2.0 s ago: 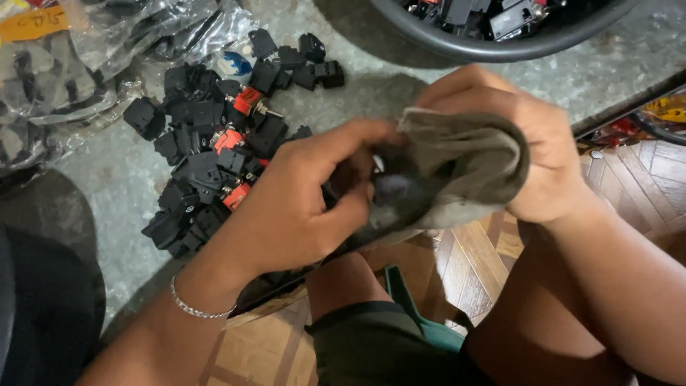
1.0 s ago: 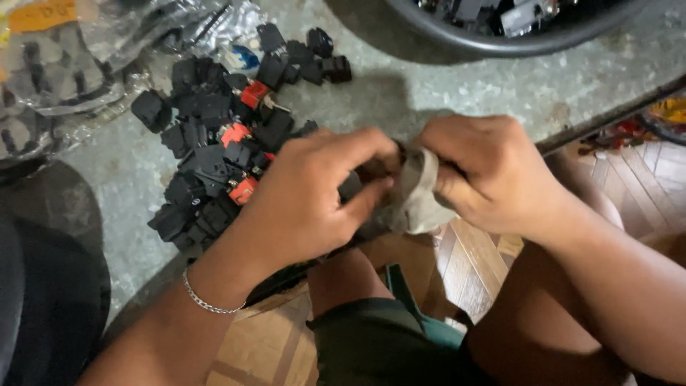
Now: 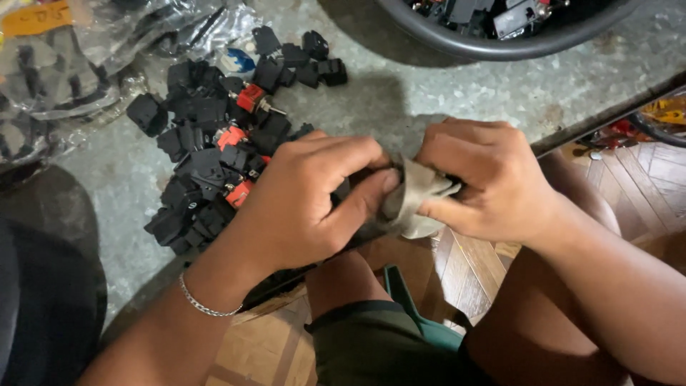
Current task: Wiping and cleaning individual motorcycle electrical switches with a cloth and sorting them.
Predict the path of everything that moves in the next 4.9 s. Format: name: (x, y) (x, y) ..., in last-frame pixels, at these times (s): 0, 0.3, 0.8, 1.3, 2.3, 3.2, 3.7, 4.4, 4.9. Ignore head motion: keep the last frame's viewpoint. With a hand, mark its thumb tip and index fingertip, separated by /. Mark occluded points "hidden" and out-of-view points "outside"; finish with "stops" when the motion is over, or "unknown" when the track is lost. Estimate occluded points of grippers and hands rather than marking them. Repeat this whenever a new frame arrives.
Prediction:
grey-beige cloth: (414, 197) (420, 199) (429, 193) (385, 184) (438, 149) (426, 173) (408, 204) (448, 155) (447, 168)
black plastic switch: (394, 175) (400, 175) (411, 160) (400, 157) (376, 150) (381, 176) (397, 151) hidden hidden
red toggle switch: hidden hidden hidden hidden hidden hidden (317, 173) (324, 156) (333, 158)
left hand: (388, 185)/(381, 180) (387, 193)/(382, 185) (388, 180)/(380, 171) (362, 179)/(367, 153) (370, 153)/(382, 127) (363, 187)/(395, 153) (392, 173)/(390, 131) (328, 144)/(323, 128) (335, 156)/(351, 130)
right hand: (392, 194)/(429, 184) (400, 184)/(418, 165) (417, 185)/(437, 127) (405, 160)/(399, 159) (445, 130)/(471, 112) (429, 158)/(433, 149) (422, 195)/(404, 182) (462, 126)/(485, 73) (455, 140)/(476, 128)

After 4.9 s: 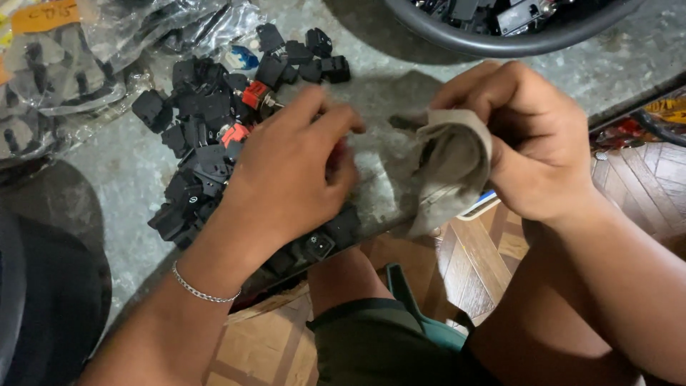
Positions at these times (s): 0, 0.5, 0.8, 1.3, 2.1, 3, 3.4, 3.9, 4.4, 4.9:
grey-beige cloth: (450, 166) (434, 152) (411, 176) (419, 174) (428, 183) (414, 173) (417, 178) (445, 145) (461, 138) (419, 185)
red toggle switch: (337, 157) (368, 154) (389, 185) (394, 169) (406, 158) (400, 147) (402, 150) (391, 130) (406, 146) (423, 165)
left hand: (339, 154)/(355, 128) (368, 145)/(352, 98) (398, 176)/(388, 113) (397, 181)/(390, 102) (398, 199)/(388, 139) (394, 166)/(387, 134) (398, 169)/(387, 139) (367, 148)/(363, 120) (383, 168)/(371, 139) (406, 184)/(407, 156)
right hand: (458, 138)/(479, 127) (442, 140)/(424, 116) (409, 201)/(397, 139) (411, 185)/(424, 149) (418, 183)/(432, 134) (412, 163)/(419, 142) (449, 146)/(423, 137) (449, 132)/(442, 71) (459, 133)/(463, 98) (416, 182)/(429, 147)

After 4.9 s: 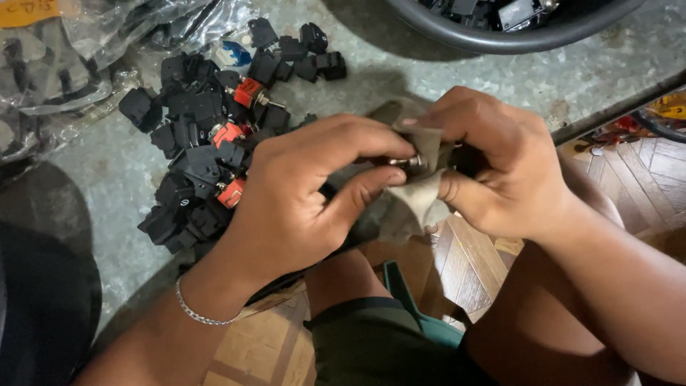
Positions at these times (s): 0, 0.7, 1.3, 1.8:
grey-beige cloth: (416, 182) (439, 186) (455, 186) (451, 179)
red toggle switch: (420, 162) (424, 188) (437, 181) (432, 154)
left hand: (403, 182)/(404, 153) (425, 179)/(410, 183) (424, 177)/(422, 189) (410, 188)/(405, 157)
right hand: (414, 179)/(426, 143) (431, 176)/(418, 171) (447, 181)/(436, 165) (452, 176)/(450, 129)

